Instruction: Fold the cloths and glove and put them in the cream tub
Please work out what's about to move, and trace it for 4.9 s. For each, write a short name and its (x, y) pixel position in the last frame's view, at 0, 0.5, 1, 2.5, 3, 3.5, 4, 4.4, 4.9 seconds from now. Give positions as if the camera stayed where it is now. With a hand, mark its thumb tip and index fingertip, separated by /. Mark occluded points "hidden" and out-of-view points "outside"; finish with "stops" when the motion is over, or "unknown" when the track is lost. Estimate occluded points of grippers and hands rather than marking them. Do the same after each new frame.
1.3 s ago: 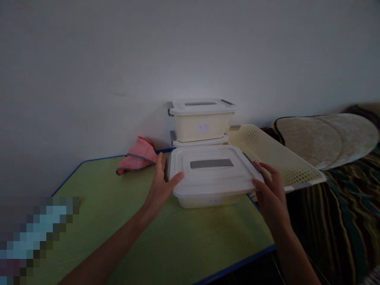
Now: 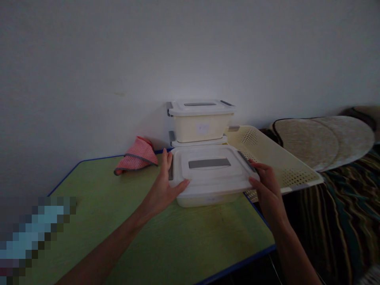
cream storage box with latched white lid: (210, 177) (210, 177) (210, 183) (210, 183) (209, 189) (212, 188) (214, 145) (207, 134) (202, 125)
cream tub with grey latches: (202, 126) (202, 126) (202, 126) (219, 162) (217, 157) (221, 152) (229, 74) (214, 82) (205, 83)
white tub lid with grey handle: (201, 106) (201, 106) (200, 107) (221, 130) (218, 127) (223, 120) (237, 10) (215, 45) (205, 57)
left hand: (188, 178)/(164, 148) (186, 172)/(167, 145) (185, 137)/(178, 123) (190, 177)/(185, 155) (187, 179)/(178, 155) (189, 181)/(182, 155) (187, 122)/(185, 108) (187, 115)/(185, 107) (187, 108)/(183, 103)
right hand: (249, 177)/(253, 166) (247, 174)/(250, 160) (220, 134)/(224, 127) (239, 175)/(239, 161) (240, 173)/(237, 161) (248, 169)/(241, 160) (257, 109)/(255, 117) (235, 104)/(239, 113) (224, 100)/(229, 107)

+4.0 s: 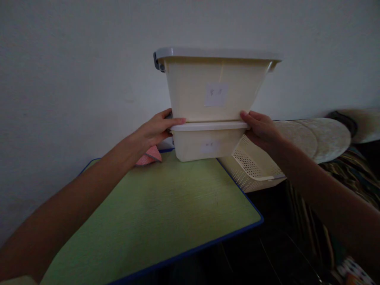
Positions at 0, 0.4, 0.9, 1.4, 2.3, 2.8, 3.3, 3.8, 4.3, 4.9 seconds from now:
cream storage box with latched white lid: (208, 141) (204, 133) (199, 127) (200, 127) (196, 124) stops
cream tub with grey latches: (216, 89) (207, 93) (201, 92) (202, 93) (193, 89) (179, 183) (175, 192) (176, 201) stops
white tub lid with grey handle: (217, 53) (206, 68) (200, 73) (201, 73) (189, 54) (176, 144) (174, 162) (176, 172) stops
left hand: (187, 121)/(186, 112) (187, 117)/(186, 111) (187, 112)/(184, 108) (187, 111)/(182, 100) (164, 121)/(158, 99) (143, 192)/(137, 181) (146, 203)/(144, 189) (148, 215)/(148, 196) (140, 162)/(140, 153) (145, 168)/(145, 155)
right hand: (237, 112)/(238, 118) (224, 109)/(228, 116) (216, 106)/(222, 111) (217, 106)/(221, 111) (219, 110)/(216, 102) (201, 184)/(205, 169) (196, 196)/(197, 183) (197, 204)/(200, 192) (208, 152)/(201, 148) (206, 159)/(199, 148)

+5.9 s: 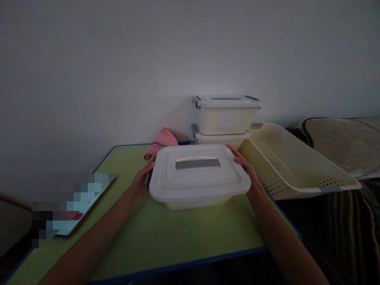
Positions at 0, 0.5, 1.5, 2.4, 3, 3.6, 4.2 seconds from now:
cream tub with grey latches: (198, 199) (196, 180) stops
white tub lid with grey handle: (198, 169) (199, 168) (228, 101) (227, 97) stops
left hand: (158, 163)/(160, 155) (151, 194)/(149, 169) (189, 113)/(181, 99) (205, 101)/(203, 99) (206, 100)/(205, 103) (183, 104)/(182, 103) (138, 172)/(163, 159)
right hand: (233, 155)/(227, 145) (253, 183)/(247, 168) (284, 113)/(281, 103) (262, 98)/(259, 97) (263, 97)/(259, 100) (274, 110)/(271, 109) (232, 176)/(225, 162)

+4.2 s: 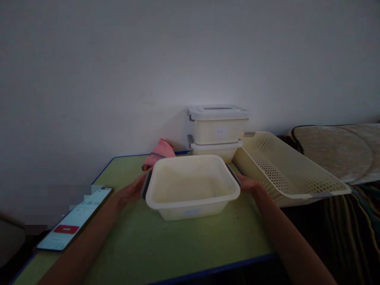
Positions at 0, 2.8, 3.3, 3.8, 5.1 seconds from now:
cream tub with grey latches: (192, 188) (204, 181) (209, 179) (227, 177) (226, 175)
left hand: (134, 184)/(159, 170) (176, 209)/(174, 185) (178, 210)/(180, 193) (184, 214)/(190, 191) (145, 157)/(146, 155)

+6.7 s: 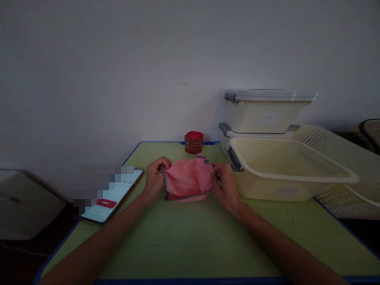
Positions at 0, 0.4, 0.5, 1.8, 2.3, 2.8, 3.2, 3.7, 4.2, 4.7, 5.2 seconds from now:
pink cloth with grey trim: (188, 179) (182, 186) (183, 186) (191, 206) (197, 208) (196, 212) (195, 211) (192, 260) (192, 208) stops
left hand: (169, 169)/(167, 171) (152, 169)/(164, 159) (154, 170)/(167, 161) (187, 185)/(189, 171) (172, 230)/(177, 233) (158, 237)/(173, 235) (155, 223)/(163, 227) (146, 251)/(154, 259) (171, 183)/(171, 186) (168, 181)/(171, 181) (171, 180)/(170, 180)
right hand: (212, 175)/(211, 171) (209, 182)/(211, 189) (210, 183)/(213, 192) (197, 196)/(194, 177) (244, 277)/(236, 258) (242, 273)/(232, 253) (242, 246)/(230, 250) (260, 258)/(248, 264) (225, 187)/(218, 187) (224, 184)/(218, 182) (219, 183)/(214, 182)

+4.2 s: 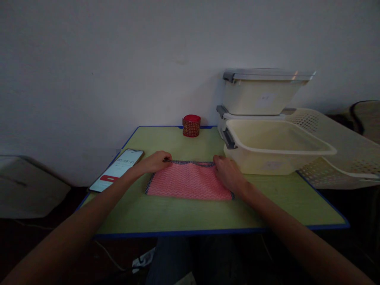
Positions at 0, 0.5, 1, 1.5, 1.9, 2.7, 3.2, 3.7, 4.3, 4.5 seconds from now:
left hand: (171, 162)/(171, 166) (168, 161)/(170, 162) (170, 160)/(170, 161) (171, 163)/(167, 163) (168, 156)/(168, 158) (165, 157)/(163, 157) (191, 181)/(195, 166) (191, 182)/(194, 163) (189, 178)/(190, 161) (189, 178)/(189, 162)
right hand: (220, 165)/(214, 165) (220, 162)/(214, 162) (215, 162)/(210, 162) (217, 162)/(210, 162) (208, 164)/(209, 164) (212, 162)/(210, 164) (213, 161)/(209, 163) (197, 173)/(192, 162) (193, 160)/(192, 161) (193, 160)/(192, 160)

